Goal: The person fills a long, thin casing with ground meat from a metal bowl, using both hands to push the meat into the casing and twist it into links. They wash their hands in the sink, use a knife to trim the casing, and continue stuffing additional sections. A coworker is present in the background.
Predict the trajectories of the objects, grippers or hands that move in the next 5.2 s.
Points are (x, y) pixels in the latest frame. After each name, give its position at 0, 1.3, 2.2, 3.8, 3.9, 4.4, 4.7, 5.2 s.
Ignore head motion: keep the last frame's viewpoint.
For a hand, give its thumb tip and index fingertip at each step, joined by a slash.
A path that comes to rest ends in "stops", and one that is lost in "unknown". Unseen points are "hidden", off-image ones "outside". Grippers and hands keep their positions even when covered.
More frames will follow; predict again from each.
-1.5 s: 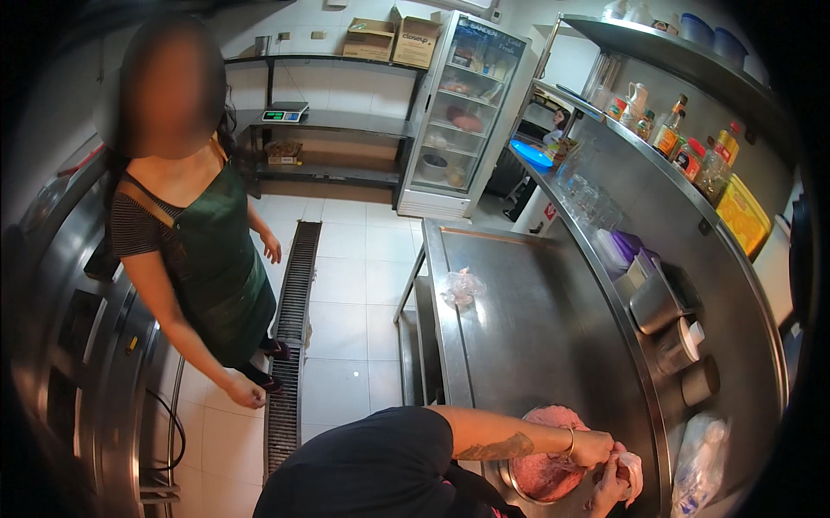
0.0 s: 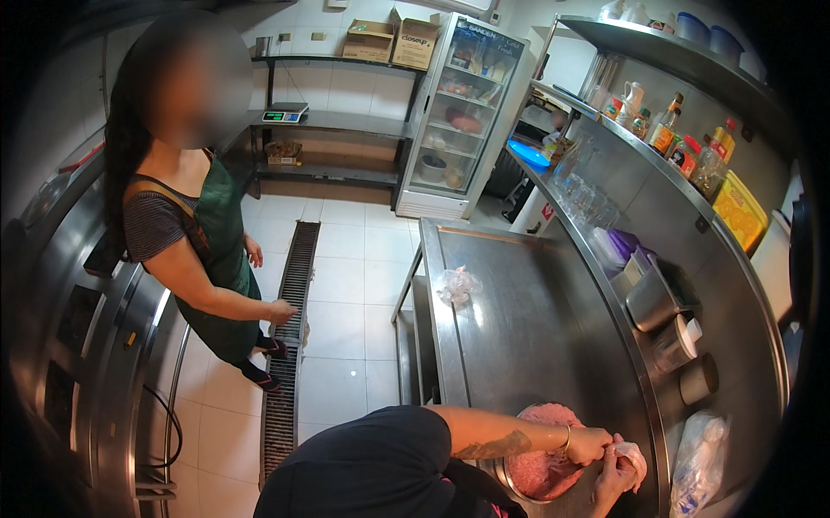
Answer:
left hand: (601, 455)/(603, 460) (602, 466)/(598, 467) (603, 454)/(600, 458) (595, 456)/(588, 464) (593, 454)/(586, 461) (582, 463)/(582, 468) (586, 455)/(582, 462) (589, 456)/(584, 463)
right hand: (612, 448)/(611, 446) (630, 454)/(617, 458) stops

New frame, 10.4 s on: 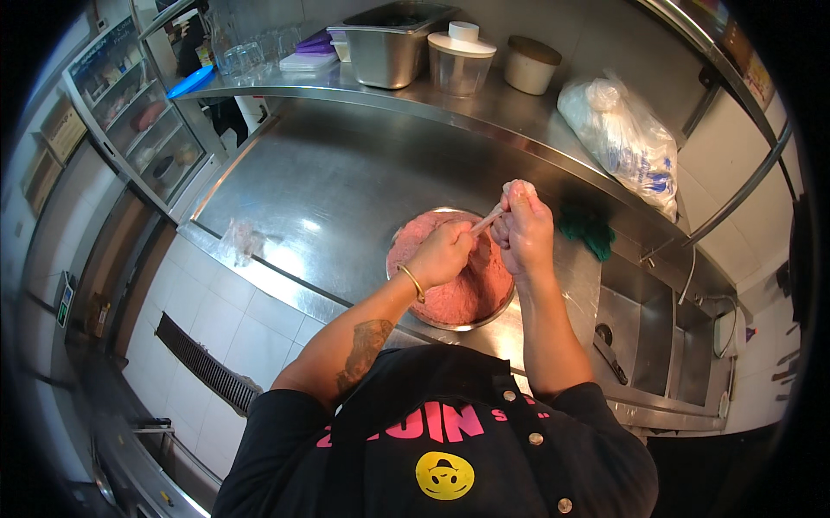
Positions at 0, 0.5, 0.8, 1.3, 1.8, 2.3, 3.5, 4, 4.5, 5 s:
right hand: (520, 178)/(508, 197) (519, 178)/(508, 198) (516, 177)/(504, 194) (500, 187)/(487, 200) (518, 185)/(505, 195) (493, 208)/(488, 220) (519, 184)/(508, 199) (540, 179)/(527, 197) (551, 175)/(538, 193) (562, 168)/(547, 186)

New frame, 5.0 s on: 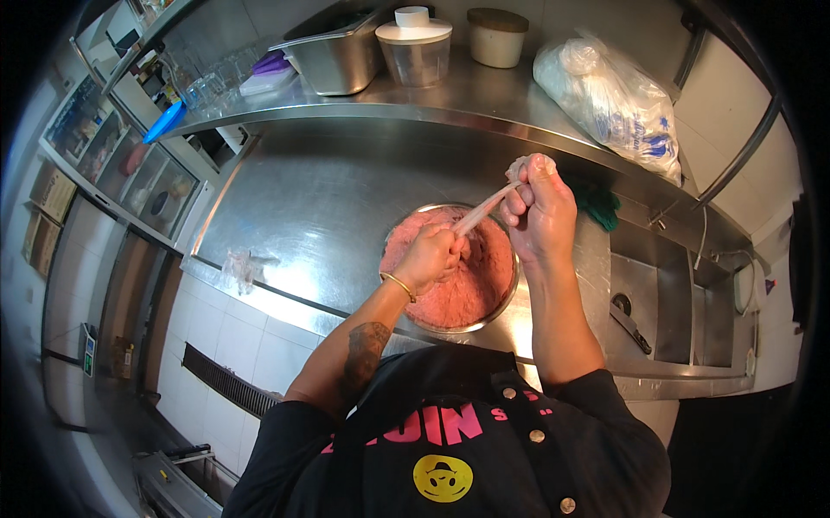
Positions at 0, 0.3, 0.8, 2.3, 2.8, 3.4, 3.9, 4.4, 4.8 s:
long meat-smeared plastic casing: (490, 205) (495, 201) (499, 203) (531, 194) (592, 160) (629, 228) (559, 229) (428, 189) (274, 238)
small crumpled clear plastic bag: (239, 269) (239, 269) (239, 269) (239, 269) (239, 269) (239, 269) (239, 269) (244, 265) (263, 273)
left hand: (453, 236)/(455, 248) (452, 233)/(455, 244) (451, 239)/(452, 249) (456, 225)/(457, 236) (446, 225)/(443, 237) (448, 278)/(465, 250) (325, 277)/(327, 245) (257, 282)/(255, 274) (270, 299)/(262, 293)
right hand: (542, 152)/(529, 175) (549, 150)/(537, 171) (554, 153)/(542, 174) (613, 153)/(591, 166) (695, 176)/(674, 176) (691, 223)/(666, 229) (672, 260)/(604, 258) (485, 274)/(461, 240) (318, 280)/(299, 247)

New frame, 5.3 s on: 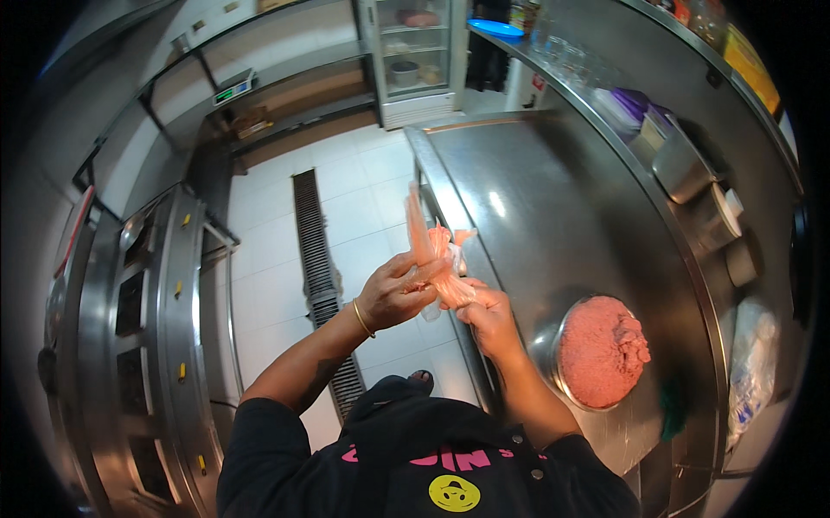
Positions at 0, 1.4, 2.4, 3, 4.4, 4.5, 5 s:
long meat-smeared plastic casing: (434, 256) (218, 167) (285, 74) (383, 53) (500, 47) (508, 47) (529, 38)
small crumpled clear plastic bag: (450, 265) (211, 177) (276, 80) (376, 53) (492, 47) (499, 46) (529, 37)
left hand: (430, 289)/(424, 293) (213, 196)/(217, 192) (277, 81)/(277, 68) (370, 53)/(373, 43) (501, 49)/(503, 50) (508, 45)/(511, 47) (528, 37)/(530, 38)
right hand: (462, 311)/(447, 299) (212, 167)/(208, 170) (290, 78)/(290, 75) (380, 62)/(384, 58) (498, 44)/(501, 46) (507, 46)/(509, 48) (540, 37)/(541, 43)

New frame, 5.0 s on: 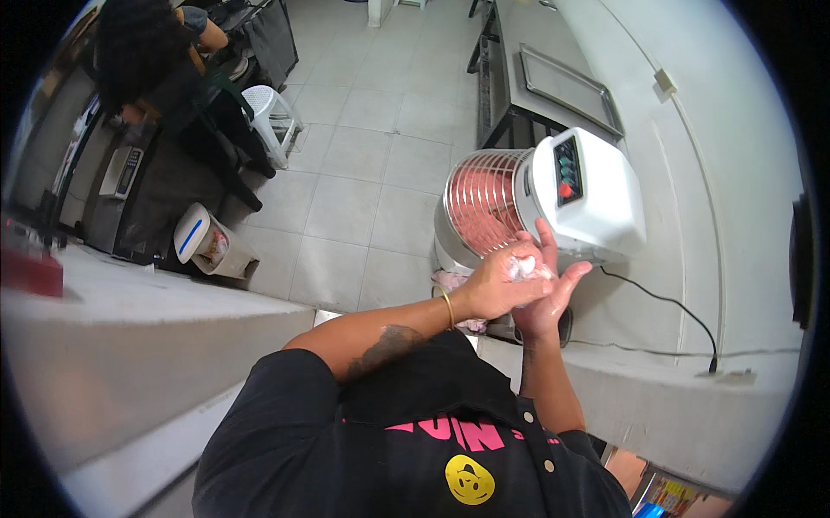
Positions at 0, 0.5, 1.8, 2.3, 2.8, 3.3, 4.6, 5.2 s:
long meat-smeared plastic casing: (524, 267) (291, 221) hidden hidden hidden hidden hidden hidden
left hand: (544, 290)/(536, 274) (303, 213)/(300, 216) (341, 334)/(341, 346) (437, 444)/(444, 453) outside outside outside outside
right hand: (586, 265)/(539, 225) (416, 136)/(408, 144) (257, 228)/(255, 228) (364, 428)/(358, 431) outside outside outside outside

